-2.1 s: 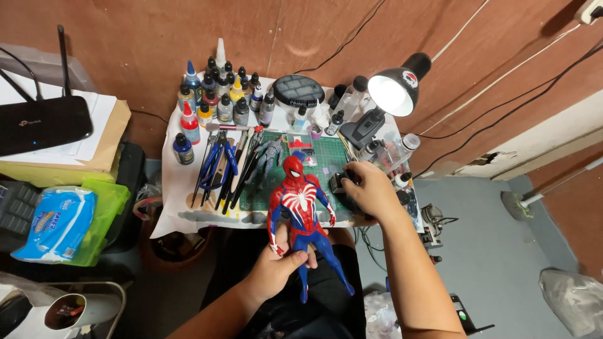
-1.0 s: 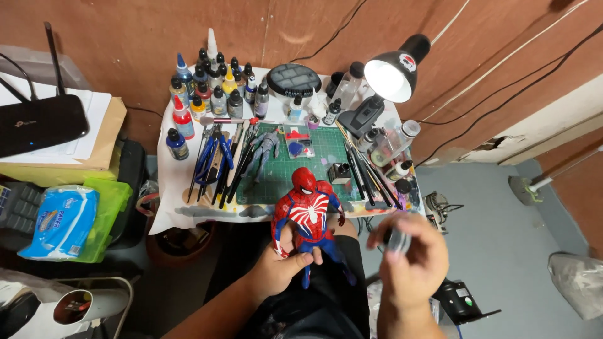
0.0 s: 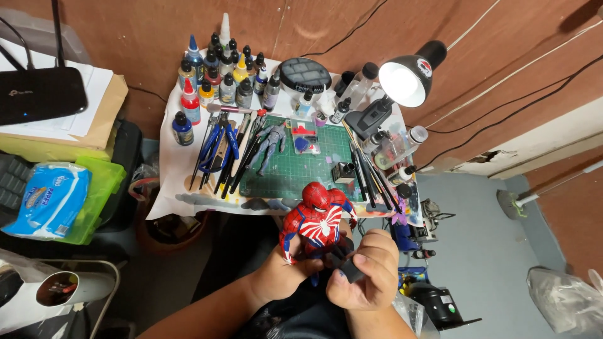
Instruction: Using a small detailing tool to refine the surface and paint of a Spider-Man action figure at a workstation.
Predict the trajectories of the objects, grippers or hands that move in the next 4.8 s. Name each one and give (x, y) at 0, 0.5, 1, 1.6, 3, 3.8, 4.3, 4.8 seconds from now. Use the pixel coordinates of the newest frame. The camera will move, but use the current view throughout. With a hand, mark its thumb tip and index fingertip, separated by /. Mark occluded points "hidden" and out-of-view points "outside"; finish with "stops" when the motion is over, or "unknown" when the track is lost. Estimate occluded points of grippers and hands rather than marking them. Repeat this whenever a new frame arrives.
red and blue Spider-Man action figure: (318, 236) (317, 222) (314, 224) stops
black bottle cap with thin brush applicator: (351, 268) (351, 252) (346, 235) (343, 244) stops
right hand: (338, 271)/(359, 259) (342, 253)/(359, 241) (340, 237)/(351, 226) (335, 245)/(349, 235) stops

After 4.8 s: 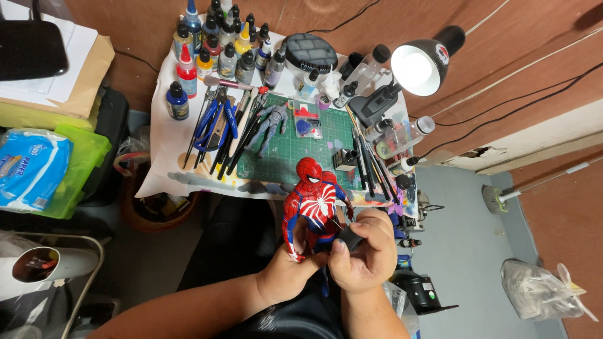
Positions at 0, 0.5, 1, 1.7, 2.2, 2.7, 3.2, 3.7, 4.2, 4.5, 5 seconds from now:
red and blue Spider-Man action figure: (316, 217) (316, 217) (316, 217) (316, 217) (315, 217) (315, 217) (315, 216) (315, 212) (316, 197) (321, 191) (336, 207)
black bottle cap with thin brush applicator: (350, 237) (349, 238) (349, 238) (350, 238) (348, 237) (349, 237) (348, 236) (380, 254) (406, 250) (415, 234) (403, 207)
left hand: (334, 251)/(331, 219) (334, 251)/(331, 218) (333, 251)/(330, 219) (334, 251)/(331, 219) (335, 250)/(332, 218) (335, 251)/(333, 218) (334, 250)/(333, 218) (327, 249)/(328, 216) (316, 231)/(325, 206) (310, 220)/(326, 203) (324, 237)/(339, 225)
right hand: (341, 239)/(355, 229) (341, 239)/(354, 229) (341, 238)/(354, 228) (342, 239)/(355, 229) (341, 238)/(354, 228) (340, 238)/(353, 228) (340, 237)/(353, 227) (374, 261)/(387, 245) (404, 260)/(411, 241) (411, 242)/(417, 224) (402, 217)/(402, 198)

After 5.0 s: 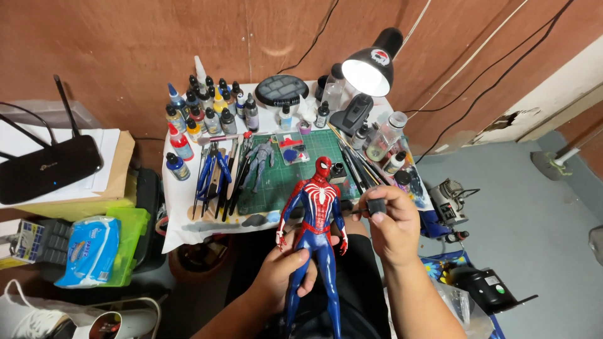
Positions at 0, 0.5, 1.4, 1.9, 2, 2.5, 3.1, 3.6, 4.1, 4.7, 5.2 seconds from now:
red and blue Spider-Man action figure: (317, 221) (323, 231) (328, 241) (331, 245) stops
black bottle cap with thin brush applicator: (374, 206) (364, 202) (361, 211) (364, 212) (364, 212) (368, 219) (360, 224) stops
left hand: (309, 251)/(325, 237) (314, 266)/(323, 248) (317, 274)/(327, 263) (314, 272)/(326, 271) stops
right hand: (374, 215)/(372, 197) (365, 208)/(360, 194) (360, 219)/(356, 206) (366, 219)/(360, 207) (366, 220)/(359, 206) (369, 228)/(363, 213) (360, 232)/(354, 219) stops

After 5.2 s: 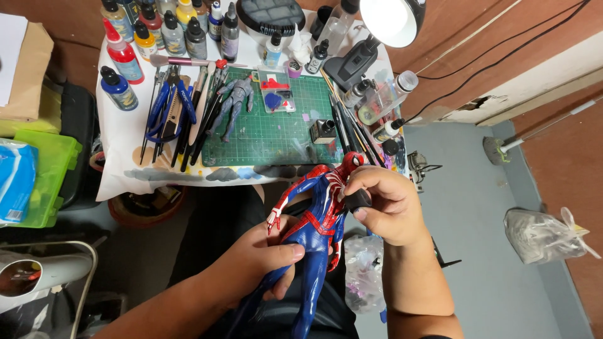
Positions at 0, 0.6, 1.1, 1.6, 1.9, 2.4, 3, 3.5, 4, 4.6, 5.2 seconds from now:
red and blue Spider-Man action figure: (319, 219) (319, 219) (319, 220) (319, 220) (318, 220) (318, 219) (319, 220) (318, 219) (318, 220) (318, 220) (312, 204)
black bottle cap with thin brush applicator: (357, 201) (356, 201) (356, 200) (355, 200) (355, 200) (356, 200) (353, 200) (354, 200) (354, 199) (355, 199) (391, 192)
left hand: (301, 250)/(307, 244) (301, 251)/(306, 244) (302, 251)/(307, 244) (301, 251)/(305, 247) (301, 250)/(307, 244) (301, 250)/(306, 245) (301, 251)/(305, 246) (301, 250)/(304, 247) (301, 250)/(304, 246) (301, 251)/(303, 247) (299, 246)/(305, 224)
right hand: (355, 210)/(349, 194) (355, 211)/(349, 194) (354, 210)/(349, 193) (354, 210)/(348, 194) (354, 210)/(348, 194) (354, 209)/(348, 193) (353, 210)/(347, 193) (353, 210)/(347, 193) (354, 208)/(347, 193) (354, 209)/(347, 193) (393, 207)/(395, 182)

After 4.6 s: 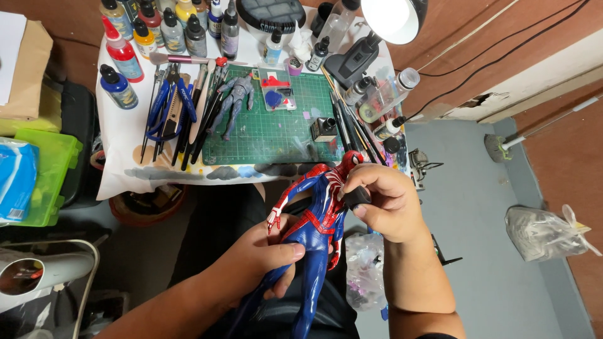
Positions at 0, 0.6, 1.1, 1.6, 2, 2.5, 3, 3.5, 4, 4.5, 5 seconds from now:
red and blue Spider-Man action figure: (319, 218) (313, 203) (303, 201) (300, 211) (304, 213) (307, 217) stops
black bottle cap with thin brush applicator: (356, 198) (392, 191) (388, 213) (358, 260) (348, 266) (337, 269) stops
left hand: (302, 250)/(304, 246) (300, 245)/(306, 223) (304, 248)/(312, 207) (302, 259)/(313, 217) (305, 258)/(317, 213) (309, 257)/(316, 229) (309, 257)/(317, 231) (310, 259)/(315, 221) (311, 258)/(317, 224) stops
right hand: (355, 207)/(349, 191) (394, 206)/(397, 181) (393, 227)/(388, 202) (348, 270)/(364, 243) (334, 269)/(354, 253) (324, 268)/(347, 256) stops

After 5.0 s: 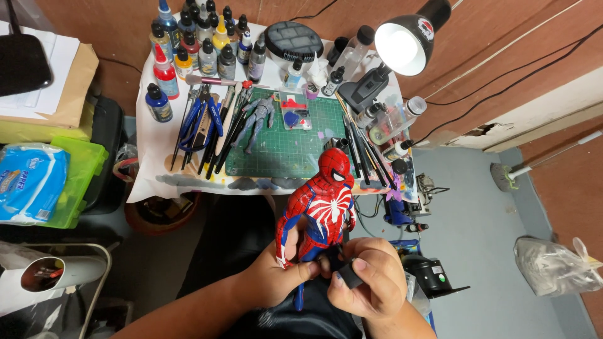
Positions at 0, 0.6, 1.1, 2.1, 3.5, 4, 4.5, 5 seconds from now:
left hand: (322, 266)/(331, 236) (324, 264)/(334, 227) (321, 263)/(328, 229) (319, 265)/(325, 222) (319, 263)/(324, 222) (319, 263)/(322, 213) stops

